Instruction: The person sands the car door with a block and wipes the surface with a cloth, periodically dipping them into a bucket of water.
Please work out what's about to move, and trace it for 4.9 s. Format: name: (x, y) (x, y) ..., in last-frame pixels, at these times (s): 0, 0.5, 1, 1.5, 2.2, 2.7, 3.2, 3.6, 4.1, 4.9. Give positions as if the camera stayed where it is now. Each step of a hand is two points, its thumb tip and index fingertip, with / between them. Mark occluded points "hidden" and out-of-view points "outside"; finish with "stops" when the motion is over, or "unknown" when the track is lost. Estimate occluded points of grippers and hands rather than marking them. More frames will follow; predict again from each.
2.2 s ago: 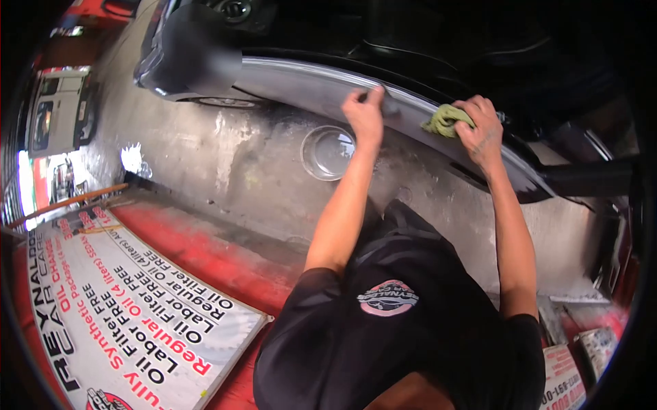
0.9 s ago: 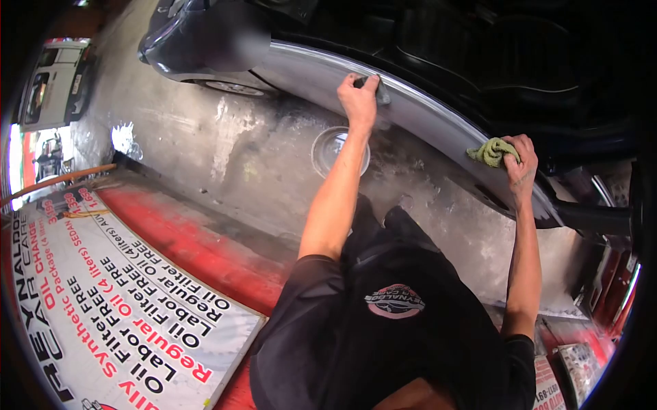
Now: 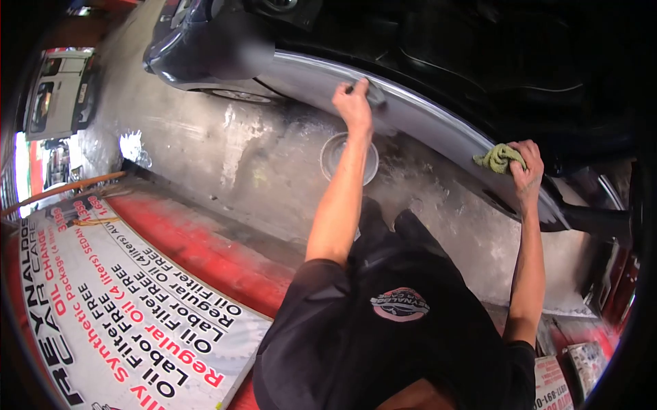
dark sanding block: (372, 93) (326, 75) (334, 79) (318, 73) (330, 79) (305, 74) (346, 85) (291, 174) (282, 263) (276, 176)
green cloth: (500, 158) (499, 158) (500, 157) (500, 158) (499, 157) (499, 158) (498, 157) (454, 136) (280, 64) (522, 125)
left hand: (363, 79)/(360, 82) (319, 64)/(317, 67) (325, 67)/(322, 69) (308, 61)/(307, 66) (320, 67)/(318, 71) (296, 62)/(294, 67) (343, 68)/(340, 74) (289, 162)/(283, 165) (275, 254)/(276, 257) (277, 163)/(276, 166)
right hand: (515, 162)/(515, 146) (513, 161)/(512, 145) (512, 160)/(512, 146) (512, 160)/(512, 147) (513, 160)/(512, 147) (513, 160)/(512, 146) (513, 159)/(511, 146) (460, 143)/(458, 120) (284, 67)/(278, 60) (532, 141)/(543, 130)

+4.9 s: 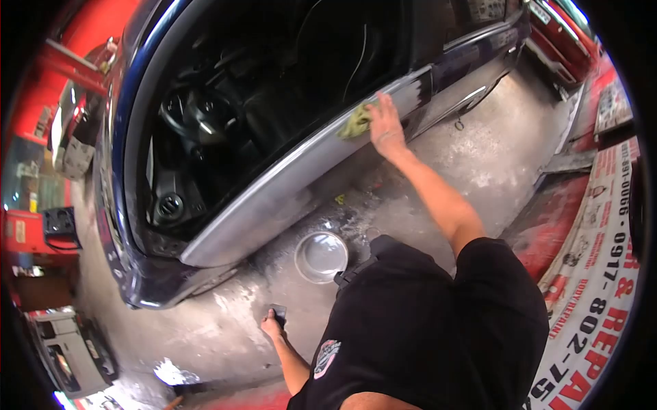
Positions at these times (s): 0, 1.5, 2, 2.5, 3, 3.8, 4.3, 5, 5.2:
dark sanding block: (278, 316) (316, 269) (328, 245) hidden hidden (367, 227) (389, 219) (404, 208) (409, 205)
green cloth: (357, 122) (308, 286) (312, 273) (323, 271) (337, 248) (365, 244) (384, 239) (372, 141) (367, 124)
car door with grey primer: (313, 156) (313, 156) (313, 156) (313, 156) (313, 156) (313, 156) (313, 156) (329, 157) (328, 150)
left hand: (270, 308)/(272, 311) (309, 266)/(311, 265) (314, 265)/(312, 259) (322, 268)/(323, 263) (337, 250)/(338, 245) (362, 232)/(364, 233) (388, 225)/(386, 229) (369, 145)/(379, 128) (363, 124)/(373, 110)
right hand: (374, 120)/(370, 104) (323, 261)/(323, 267) (329, 248)/(331, 241) (335, 241)/(337, 239) (352, 232)/(354, 234) (369, 246)/(370, 231) (385, 244)/(393, 218) (410, 204)/(411, 195) (413, 198)/(411, 190)

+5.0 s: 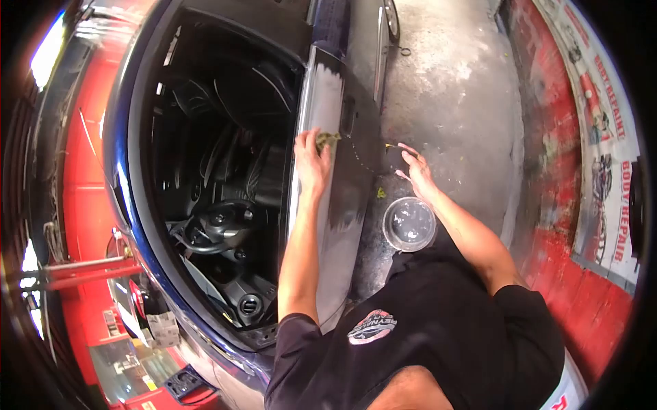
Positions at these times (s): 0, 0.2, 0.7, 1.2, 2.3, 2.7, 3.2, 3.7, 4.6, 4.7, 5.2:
dark sanding block: (404, 160) (408, 153) (413, 117) (392, 60) (396, 55) (391, 75) (394, 52) (389, 73) (393, 60) (395, 56) (398, 57)
green cloth: (324, 141) (315, 132) (326, 128) (373, 116) (376, 118) stops
car door with grey primer: (316, 179) (316, 172) (329, 155) (368, 145) (371, 146) (371, 147) (373, 145) stops
left hand: (326, 147)/(317, 129) (313, 135)/(308, 119) (321, 119)/(316, 114) (374, 103)/(365, 88) (375, 110)/(366, 91) (377, 110)/(366, 90) (377, 110)/(369, 93) stops
right hand: (405, 153)/(400, 145) (403, 146)/(398, 141) (413, 111)/(408, 108) (383, 74)/(391, 60) (386, 63)/(395, 48) (382, 84)/(390, 66) (386, 64)/(393, 49) (381, 84)/(389, 67) (384, 71)/(391, 55) stops

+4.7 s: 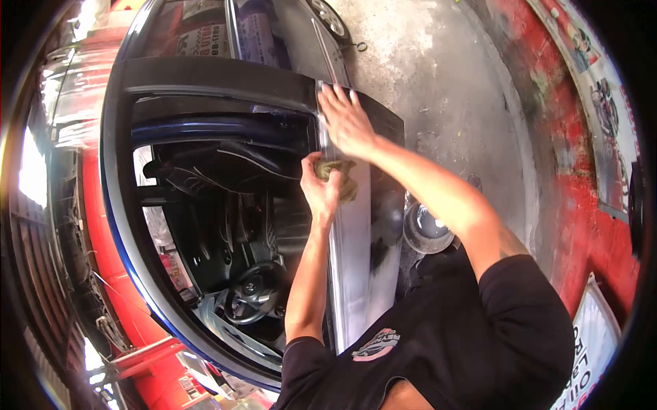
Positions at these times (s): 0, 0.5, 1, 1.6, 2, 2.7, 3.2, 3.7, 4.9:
dark sanding block: (326, 98) (329, 99) (325, 89) (345, 93) (357, 96) (363, 104) (365, 118) (364, 107) (364, 141)
right hand: (322, 118)/(323, 93) (322, 118)/(323, 93) (319, 105)/(322, 81) (338, 105)/(347, 86) (350, 104)/(358, 91) (355, 116)/(362, 101) (356, 130)/(361, 111) (356, 118)/(362, 100) (357, 158)/(362, 135)

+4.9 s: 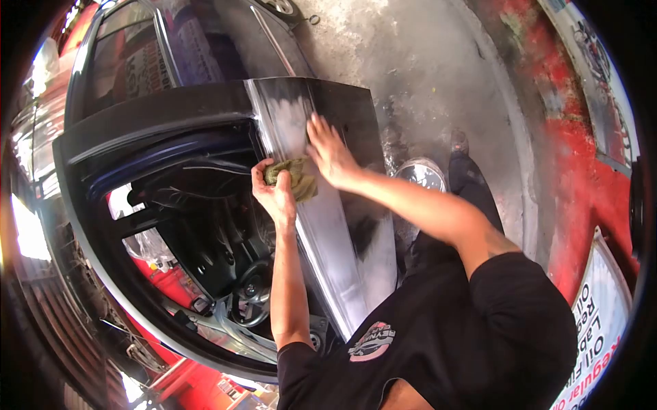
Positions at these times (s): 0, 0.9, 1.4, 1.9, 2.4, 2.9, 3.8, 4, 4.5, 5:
dark sanding block: (313, 130) (316, 108) (321, 125) (286, 83) (280, 121) (264, 90) (260, 101) (264, 113) (249, 90) (258, 104)
right hand: (309, 151)/(311, 124) (311, 125)/(312, 102) (319, 140)/(316, 116) (287, 97)/(281, 73) (285, 141)/(272, 118) (266, 107)/(257, 85) (256, 118)/(251, 91) (262, 130)/(259, 103) (251, 109)/(248, 83) (255, 122)/(252, 95)

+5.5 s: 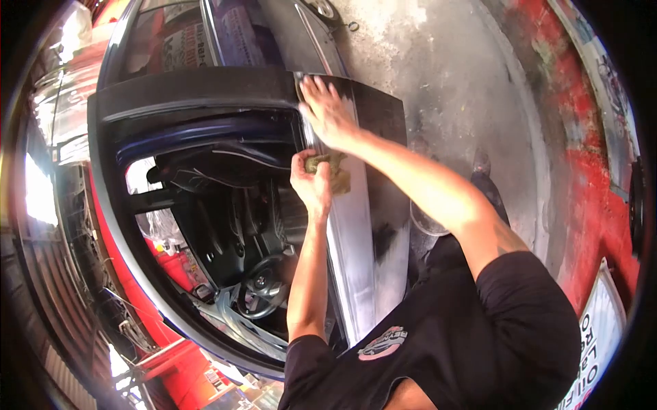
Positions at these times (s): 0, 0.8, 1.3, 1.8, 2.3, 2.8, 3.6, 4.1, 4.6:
dark sanding block: (306, 90) (324, 110) (317, 88) (326, 120) (332, 90) (340, 111) (331, 82) (326, 114) (319, 100)
right hand: (301, 107)/(304, 82) (321, 127)/(318, 101) (322, 106)/(314, 81) (326, 139)/(322, 114) (324, 101)/(332, 81) (331, 125)/(340, 102) (325, 95)/(330, 74) (321, 133)/(319, 108) (318, 120)/(313, 94)

